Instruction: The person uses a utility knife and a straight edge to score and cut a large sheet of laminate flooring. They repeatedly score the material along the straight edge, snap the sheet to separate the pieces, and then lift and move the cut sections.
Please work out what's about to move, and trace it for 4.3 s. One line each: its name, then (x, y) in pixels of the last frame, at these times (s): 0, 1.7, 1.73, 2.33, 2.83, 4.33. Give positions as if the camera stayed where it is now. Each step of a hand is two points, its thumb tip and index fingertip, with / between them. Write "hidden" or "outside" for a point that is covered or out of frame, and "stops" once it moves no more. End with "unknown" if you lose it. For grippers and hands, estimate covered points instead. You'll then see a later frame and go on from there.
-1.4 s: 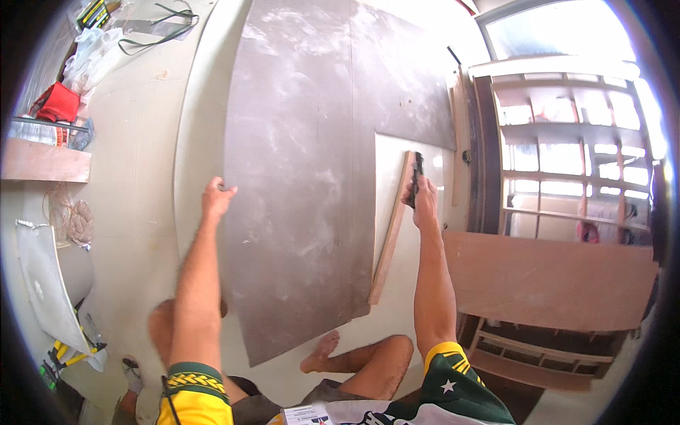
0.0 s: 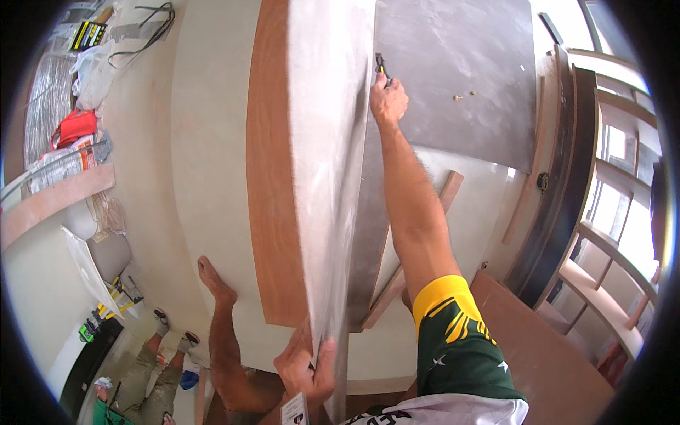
black utility knife: (382, 70) (351, 268) (351, 266) (489, 208) (477, 359) outside
long rectangular grey laminate sheet: (327, 149) (312, 282) (315, 274) (317, 117) (327, 117) (461, 5)
left hand: (326, 341)/(316, 316) (278, 318)/(270, 302) (281, 318)/(272, 301) (267, 291)/(247, 281) (281, 292)/(261, 281) (498, 58)/(458, 24)
right hand: (380, 72)/(388, 87) (349, 283)/(356, 283) (349, 282)/(356, 281) (485, 222)/(490, 221) (481, 361)/(476, 365) (419, 29)/(426, 25)

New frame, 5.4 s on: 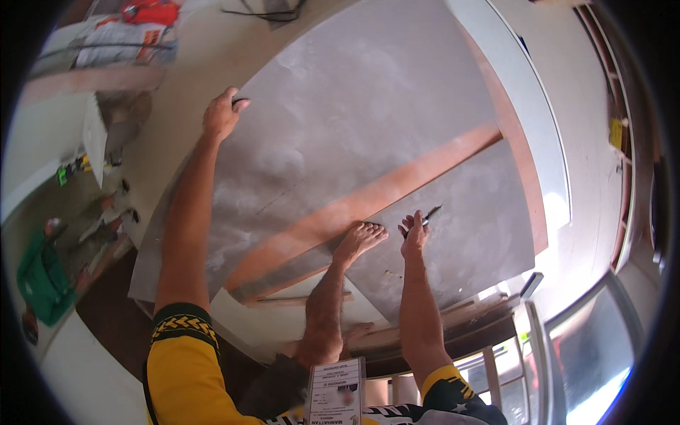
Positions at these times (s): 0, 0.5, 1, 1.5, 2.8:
black utility knife: (427, 217) (392, 278) (380, 316) (390, 311) hidden
long rectangular grey laminate sheet: (324, 138) (336, 135) (316, 164) (319, 160) (156, 195)
left hand: (246, 106)/(230, 88) (339, 225)/(332, 203) (303, 255)/(295, 233) (279, 260)/(273, 246) (169, 258)/(159, 246)
right hand: (418, 210)/(413, 215) (381, 275)/(382, 281) (368, 321)/(374, 323) (379, 311)/(388, 316) (140, 226)/(155, 227)

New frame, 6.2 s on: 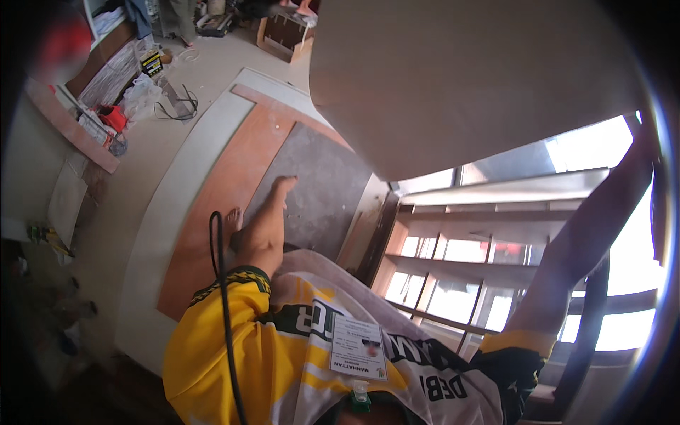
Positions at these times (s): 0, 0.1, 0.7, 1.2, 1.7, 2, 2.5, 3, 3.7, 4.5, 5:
long rectangular grey laminate sheet: (467, 80) (446, 81) (344, 68) (199, 78) (152, 23) (140, 58) (178, 105) (200, 148) (233, 160) (233, 193) (274, 112)
L-shaped grey laminate sheet: (319, 191) (319, 191) (319, 191) (319, 191) (319, 191) (319, 191) (319, 191) (319, 191) (319, 191) (307, 224) (301, 215)
left hand: (299, 175)/(288, 180) (279, 155)/(270, 161) unknown

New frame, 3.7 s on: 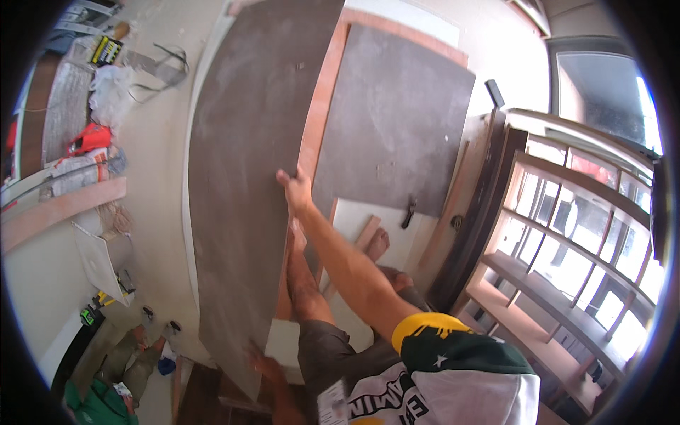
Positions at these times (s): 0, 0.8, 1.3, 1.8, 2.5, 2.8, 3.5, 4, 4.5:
long rectangular grey laminate sheet: (250, 159) (263, 175) (291, 72) stops
L-shaped grey laminate sheet: (393, 122) (386, 153) (390, 153) (448, 141) (538, 133) (567, 71) hidden hidden hidden
left hand: (262, 357)/(248, 342) (295, 231)/(284, 230) (334, 176)/(330, 174) (407, 140)/(393, 125) (575, 114)/(564, 79) (606, 48)/(590, 23) unknown
right hand: (279, 172)/(281, 162) (374, 198)/(372, 202) (393, 200)/(393, 200) (457, 203)/(437, 202) (584, 222)/(597, 197) (631, 122)/(636, 106) unknown

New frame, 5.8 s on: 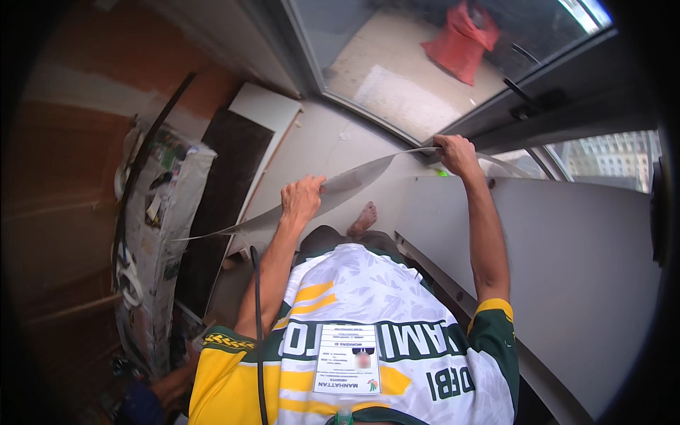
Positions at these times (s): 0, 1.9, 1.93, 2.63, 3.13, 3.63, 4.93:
L-shaped grey laminate sheet: (345, 186) (427, 136) (423, 131) (448, 154) (443, 155) (438, 157) hidden
left hand: (321, 187)/(323, 184) (468, 167)/(469, 169) (470, 167)/(471, 168) (492, 180)/(492, 180) (489, 188)/(488, 185) (507, 172)/(504, 167) (420, 305)/(420, 302)
right hand: (445, 150)/(440, 147) (350, 276)/(352, 277) (348, 278)/(349, 279) (349, 275)/(350, 276) (350, 267)/(350, 268) (324, 242)/(322, 240) (411, 424)/outside

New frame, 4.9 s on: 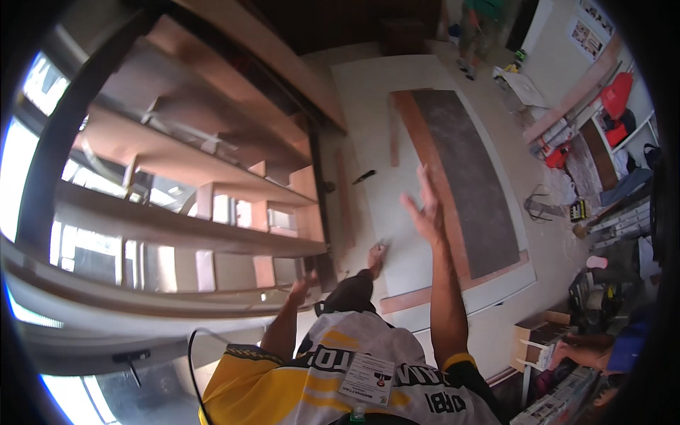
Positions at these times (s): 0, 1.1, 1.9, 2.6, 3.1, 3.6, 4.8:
left hand: (312, 278)/(313, 274) (266, 102)/(266, 103) (224, 39)/(220, 48) (241, 41)/(234, 47) (399, 84)/(404, 88) (379, 73)/(379, 78) (366, 68)/(368, 70)
right hand: (404, 197)/(424, 168) (403, 115)/(404, 118) (318, 42)/(320, 44) (225, 18)/(219, 19) (249, 26)/(239, 28) (288, 50)/(287, 55) (342, 81)/(341, 84)

